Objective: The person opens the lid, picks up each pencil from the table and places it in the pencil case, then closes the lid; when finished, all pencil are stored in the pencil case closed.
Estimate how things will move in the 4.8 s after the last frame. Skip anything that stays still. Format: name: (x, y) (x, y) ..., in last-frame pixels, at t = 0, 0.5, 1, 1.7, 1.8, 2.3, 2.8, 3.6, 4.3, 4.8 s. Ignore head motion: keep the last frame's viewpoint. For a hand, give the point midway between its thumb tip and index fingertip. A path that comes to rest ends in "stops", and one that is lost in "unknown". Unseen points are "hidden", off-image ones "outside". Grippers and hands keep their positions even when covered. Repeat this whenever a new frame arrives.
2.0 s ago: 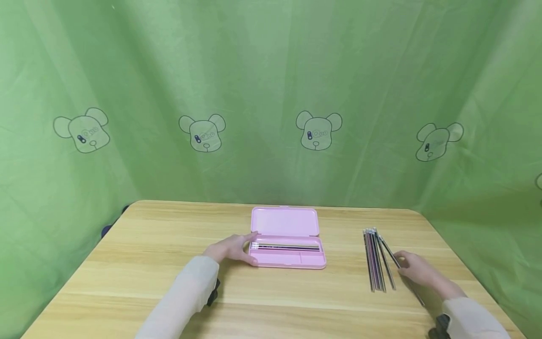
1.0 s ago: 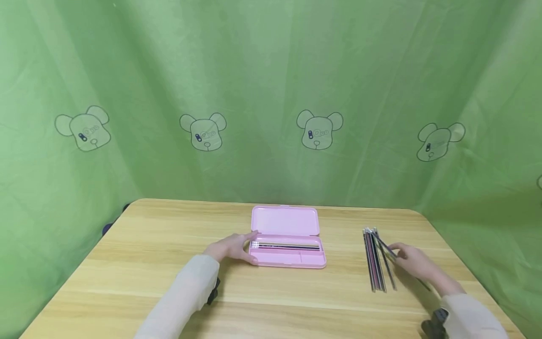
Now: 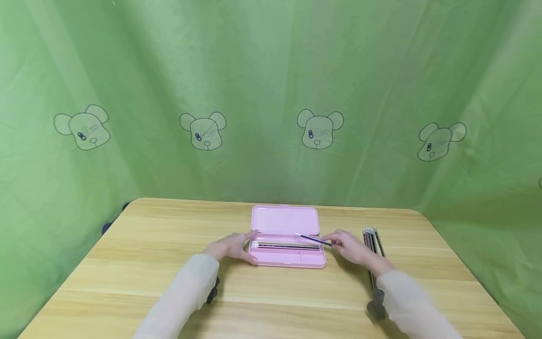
dark blue pencil: (328, 244) (302, 244) (288, 242) stops
right hand: (339, 241) (316, 241) (302, 238) (297, 239) (297, 239) (299, 238) (313, 236) (358, 242) (392, 251) (398, 257)

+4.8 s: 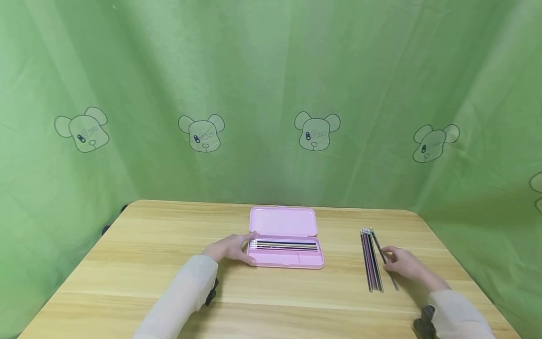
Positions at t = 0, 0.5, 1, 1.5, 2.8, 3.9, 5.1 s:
blue striped pencil: (384, 260) (390, 258) (361, 245) (315, 241) (284, 238) stops
right hand: (394, 257) (397, 253) (373, 246) (333, 242) (303, 236) (315, 241) (347, 237)

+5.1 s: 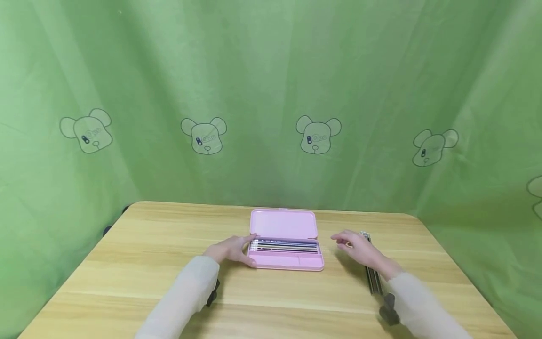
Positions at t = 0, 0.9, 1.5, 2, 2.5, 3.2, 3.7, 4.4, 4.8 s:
black and yellow striped pencil: (376, 265) (376, 264) (386, 267) (389, 265) (364, 247) (301, 248) (286, 247) stops
right hand: (347, 240) (384, 257) (395, 259) (398, 259) (373, 246) (321, 247) (306, 248) stops

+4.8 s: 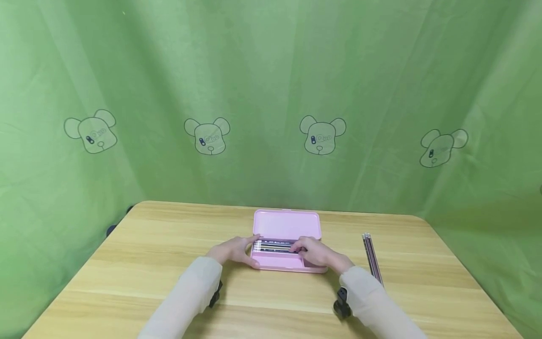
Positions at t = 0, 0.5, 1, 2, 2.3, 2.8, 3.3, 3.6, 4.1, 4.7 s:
dark striped pencil: (377, 265) (377, 265) (377, 265) (377, 265) (378, 266) (385, 264) (388, 264) (375, 246) (343, 249) (315, 246)
right hand: (307, 251) (312, 247) (336, 247) (390, 260) (390, 262) (395, 261) (398, 257) (386, 246) (352, 246) (329, 247)

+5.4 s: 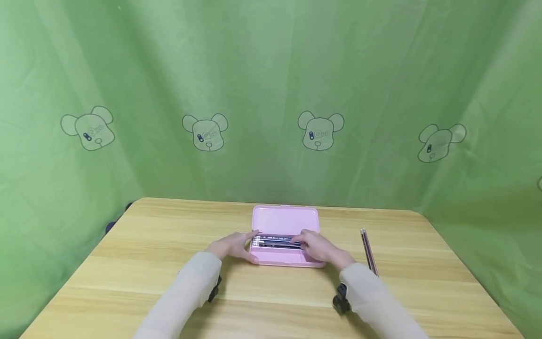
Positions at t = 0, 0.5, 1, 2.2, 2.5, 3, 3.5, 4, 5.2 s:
pink striped pencil: (372, 259) (372, 259) (372, 259) (372, 259) (372, 259) (373, 259) (383, 260) (382, 253) (308, 239)
right hand: (310, 243) (305, 243) (307, 243) (356, 247) (370, 251) (383, 256) (394, 260) (393, 251) (333, 242)

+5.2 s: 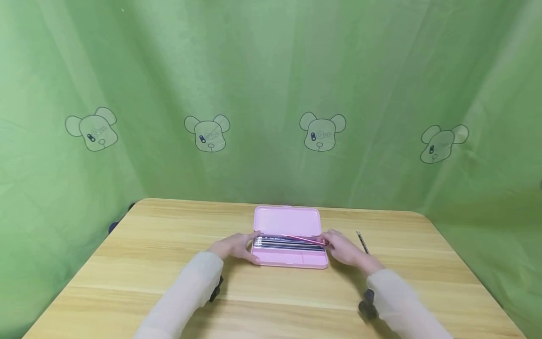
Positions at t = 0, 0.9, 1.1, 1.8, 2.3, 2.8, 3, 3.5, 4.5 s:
pink striped pencil: (310, 240) (289, 242) stops
dark striped pencil: (370, 260) (370, 260) (370, 260) (370, 260) (370, 260) (370, 260) (370, 260) (372, 263) (342, 246)
right hand: (334, 243) (308, 242) (307, 242) (322, 237) (342, 241) (367, 247) (373, 251) (380, 258) (352, 244)

